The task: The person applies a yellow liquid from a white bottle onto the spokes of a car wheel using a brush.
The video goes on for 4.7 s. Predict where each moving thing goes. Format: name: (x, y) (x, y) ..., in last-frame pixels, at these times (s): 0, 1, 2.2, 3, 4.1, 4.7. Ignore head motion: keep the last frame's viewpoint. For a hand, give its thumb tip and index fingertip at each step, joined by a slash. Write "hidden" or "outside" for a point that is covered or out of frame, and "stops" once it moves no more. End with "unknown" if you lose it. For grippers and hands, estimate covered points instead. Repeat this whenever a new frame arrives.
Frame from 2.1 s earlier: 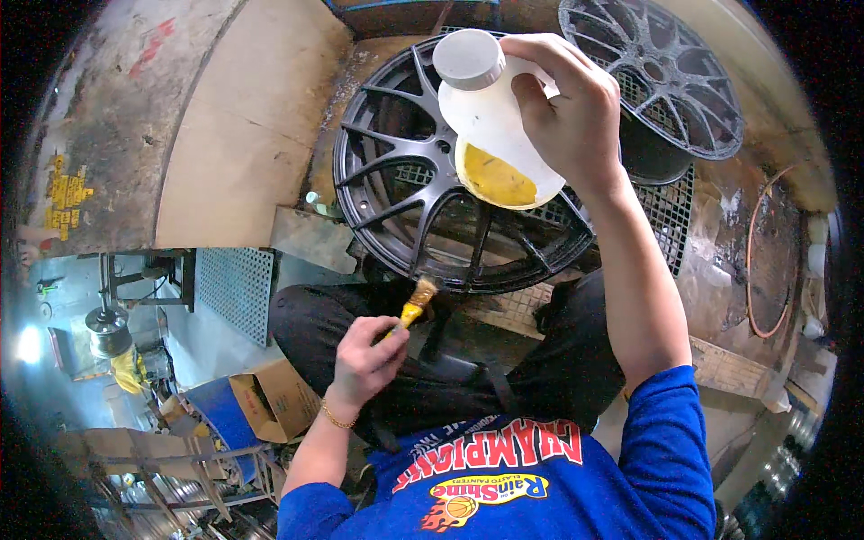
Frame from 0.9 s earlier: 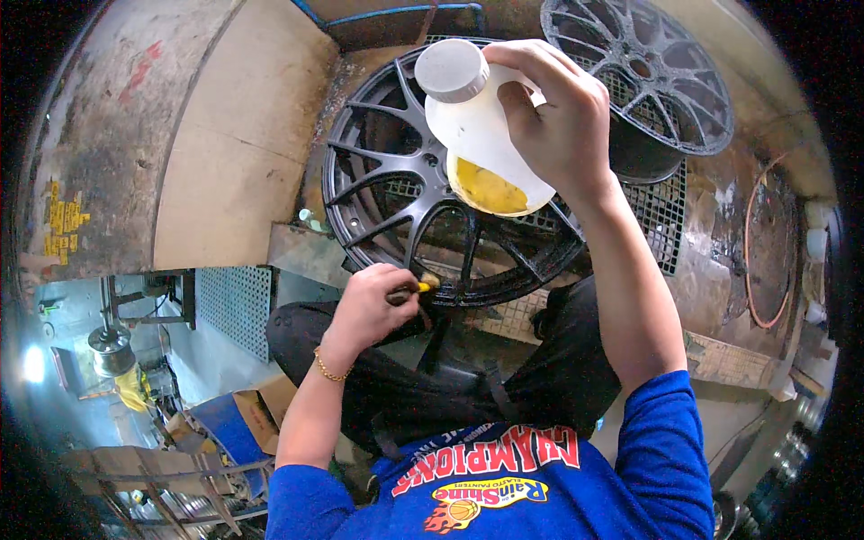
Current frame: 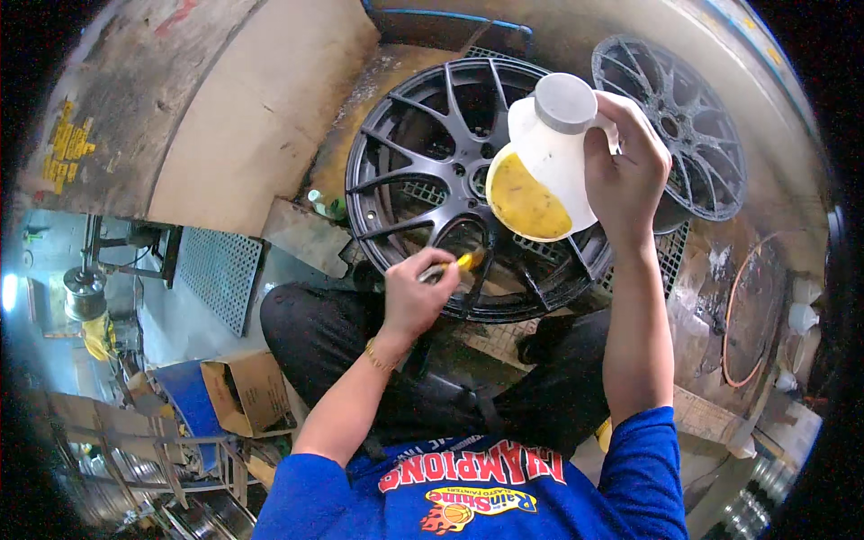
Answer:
white plastic jug with cut-out side: (551, 162) (562, 161) (553, 159) (545, 164) (562, 155) (570, 151)
yellow-handled paintbrush: (456, 265) (403, 278) (422, 228) (459, 235) (407, 273) (446, 227)
left hand: (453, 264)/(449, 260) (388, 297)/(393, 287) (408, 222)/(408, 224) (460, 233)/(455, 231) (382, 297)/(401, 288) (425, 250)/(441, 246)

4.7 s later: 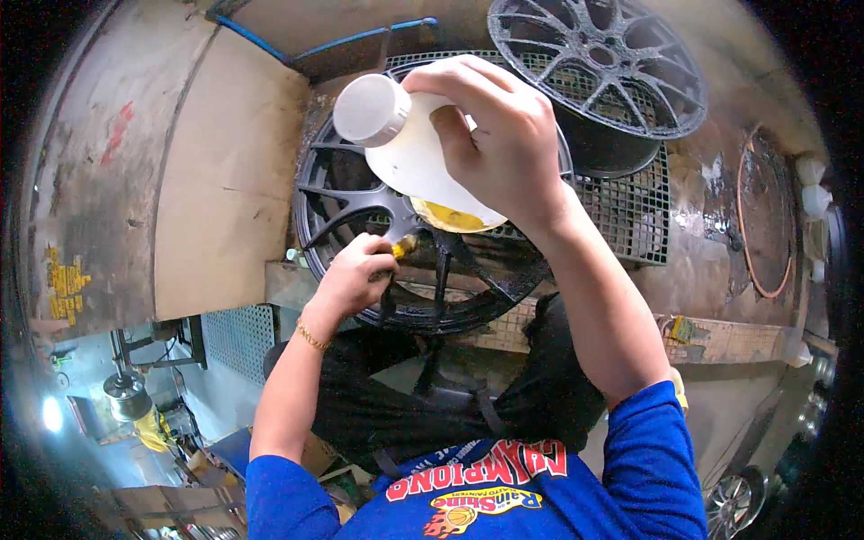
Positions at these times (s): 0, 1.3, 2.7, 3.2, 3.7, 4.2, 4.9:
yellow-handled paintbrush: (396, 251) (377, 338) (382, 235) (440, 310) (458, 308) (416, 331) (411, 233)
left hand: (383, 279)/(396, 271) (363, 356)/(368, 343) (367, 245)/(365, 233) (439, 316)/(436, 305) (454, 319)/(451, 306) (406, 352)/(410, 337) (409, 243)/(403, 236)

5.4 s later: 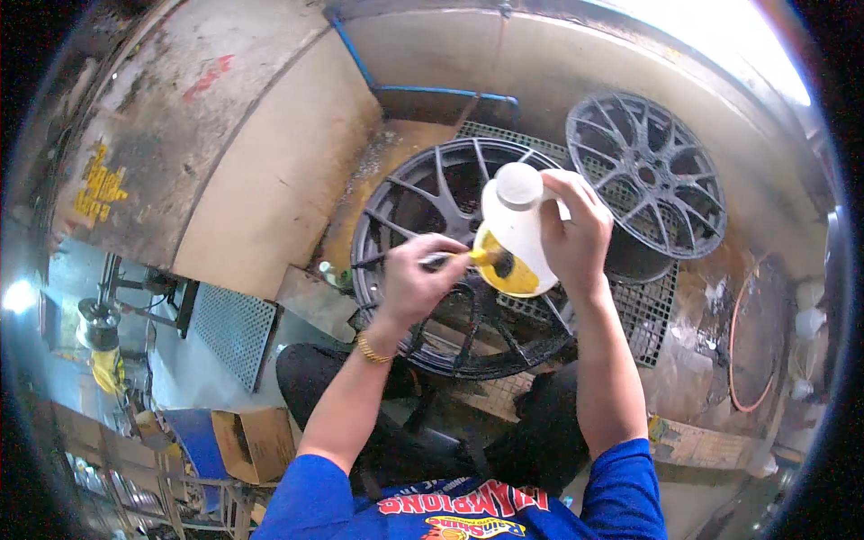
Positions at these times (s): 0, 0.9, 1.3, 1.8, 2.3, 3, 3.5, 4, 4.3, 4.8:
yellow-handled paintbrush: (473, 256) hidden hidden hidden hidden (484, 290) (453, 279) (411, 296) (457, 356) (479, 382)
left hand: (462, 258)/(459, 250) (413, 257)/(393, 255) (410, 272)/(390, 271) (427, 284)/(408, 291) (427, 276)/(404, 273) (502, 291)/(494, 275) (428, 268)/(425, 272) (378, 291)/(381, 292) (442, 357)/(442, 349) (463, 406)/(477, 390)
right hand: (551, 200)/(542, 178) (549, 207)/(540, 186) (534, 206)/(527, 186) (534, 210)/(530, 189) (539, 208)/(533, 190) (525, 212)/(520, 191) (531, 202)/(528, 182) (529, 198)/(525, 181) stops

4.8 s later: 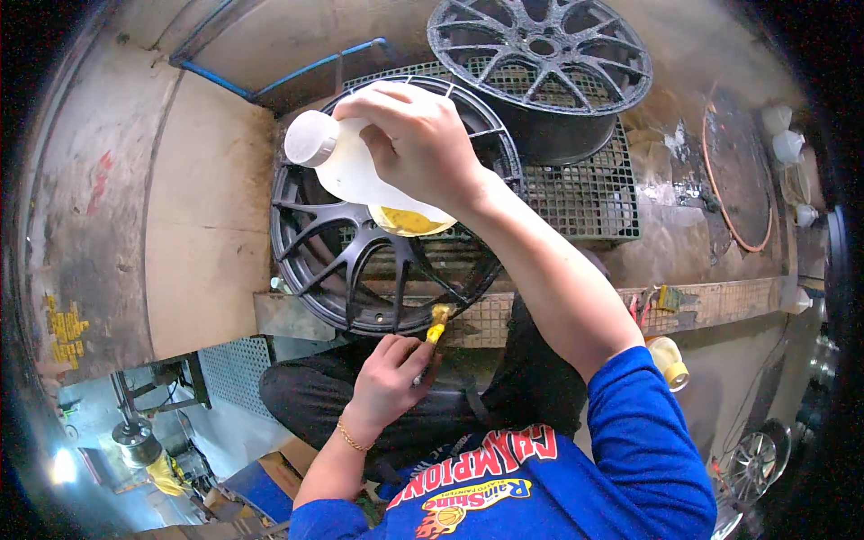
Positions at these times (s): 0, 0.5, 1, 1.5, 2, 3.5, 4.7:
yellow-handled paintbrush: (433, 335) (431, 335) (390, 353) (371, 354) (401, 331) (388, 318) (374, 243)
left hand: (431, 365)/(432, 345) (428, 368)/(432, 347) (383, 379)/(381, 365) (359, 381)/(361, 370) (395, 364)/(397, 340) (378, 353)/(383, 334) (371, 251)/(366, 245)

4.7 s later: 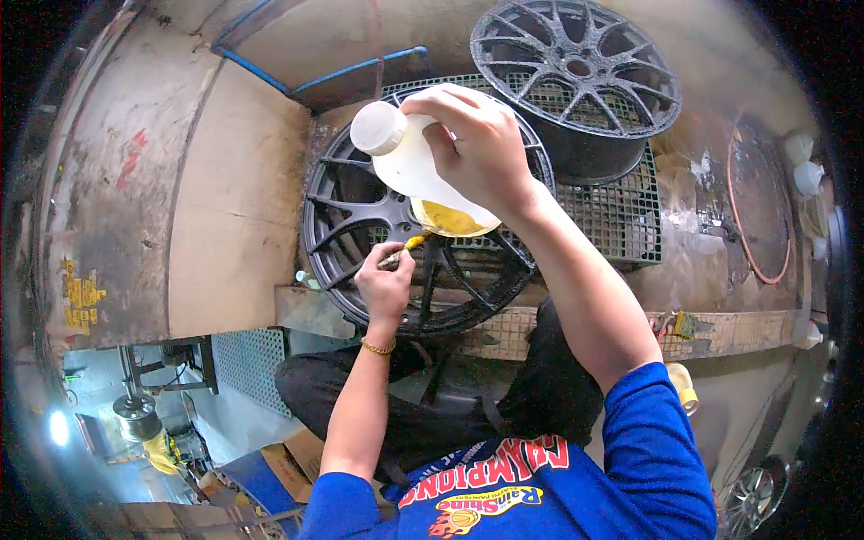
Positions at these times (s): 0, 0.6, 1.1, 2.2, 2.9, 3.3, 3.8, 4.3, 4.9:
white plastic jug with cut-out side: (421, 171) (417, 174) (419, 172) (422, 160) (423, 162) (428, 154) (443, 147) (446, 148) (438, 162)
yellow-handled paintbrush: (408, 246) (377, 240) (382, 246) (395, 235) (443, 305) (408, 243) (468, 288) (471, 290) (428, 217)
left hand: (404, 253)/(399, 247) (368, 255)/(359, 240) (346, 256)/(348, 250) (386, 240)/(384, 238) (429, 321)/(428, 308) (402, 252)/(398, 245) (459, 295)/(454, 287) (467, 294)/(460, 289) (415, 216)/(407, 207)
right hand: (429, 127)/(409, 108) (422, 131)/(404, 115) (428, 132)/(407, 113) (435, 116)/(416, 97) (433, 121)/(411, 101) (442, 113)/(422, 94) (457, 100)/(438, 83) (466, 100)/(443, 83) (451, 114)/(429, 95)

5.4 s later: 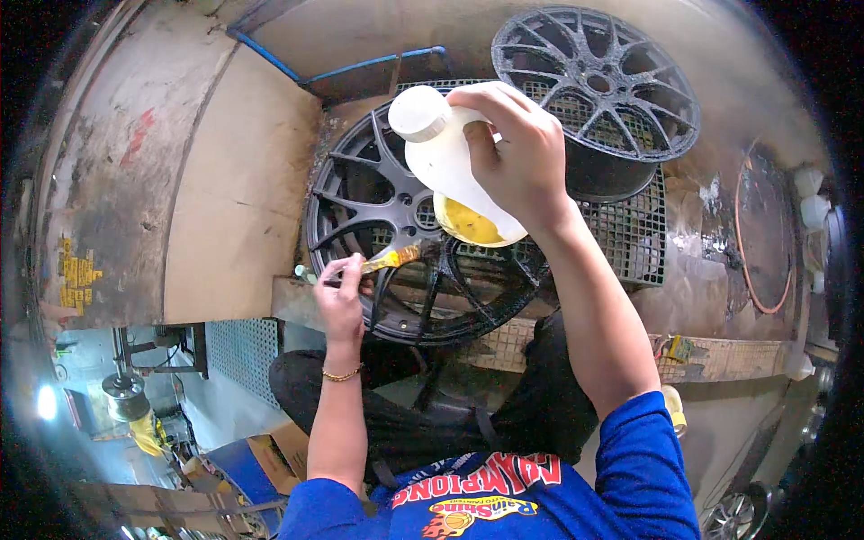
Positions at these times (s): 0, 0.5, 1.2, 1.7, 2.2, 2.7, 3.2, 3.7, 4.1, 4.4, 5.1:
white plastic jug with cut-out side: (452, 167) (455, 164) (452, 165) (464, 153) (465, 150) (467, 151) (463, 155) (450, 171) (437, 183) stops
yellow-handled paintbrush: (382, 262) (405, 266) (388, 272) (414, 230) (424, 230) (414, 229) (378, 317) (404, 324) (415, 242) (413, 242) (412, 340)
left hand: (353, 256)/(361, 260) (398, 277)/(394, 265) (377, 281)/(376, 272) (405, 224)/(398, 223) (408, 237)/(417, 229) (406, 226)/(400, 226) (365, 319)/(360, 317) (394, 328)/(390, 327) (402, 252)/(396, 235) (407, 249)/(400, 237) (409, 345)/(402, 336)
right hand: (470, 120)/(451, 101) (478, 114)/(457, 95) (473, 114)/(456, 95) (485, 108)/(470, 88) (484, 106)/(469, 86) (494, 106)/(474, 82) (489, 107)/(468, 82) (470, 120)/(448, 99) (454, 134)/(430, 114) (445, 139)/(422, 120) (447, 141)/(429, 121)

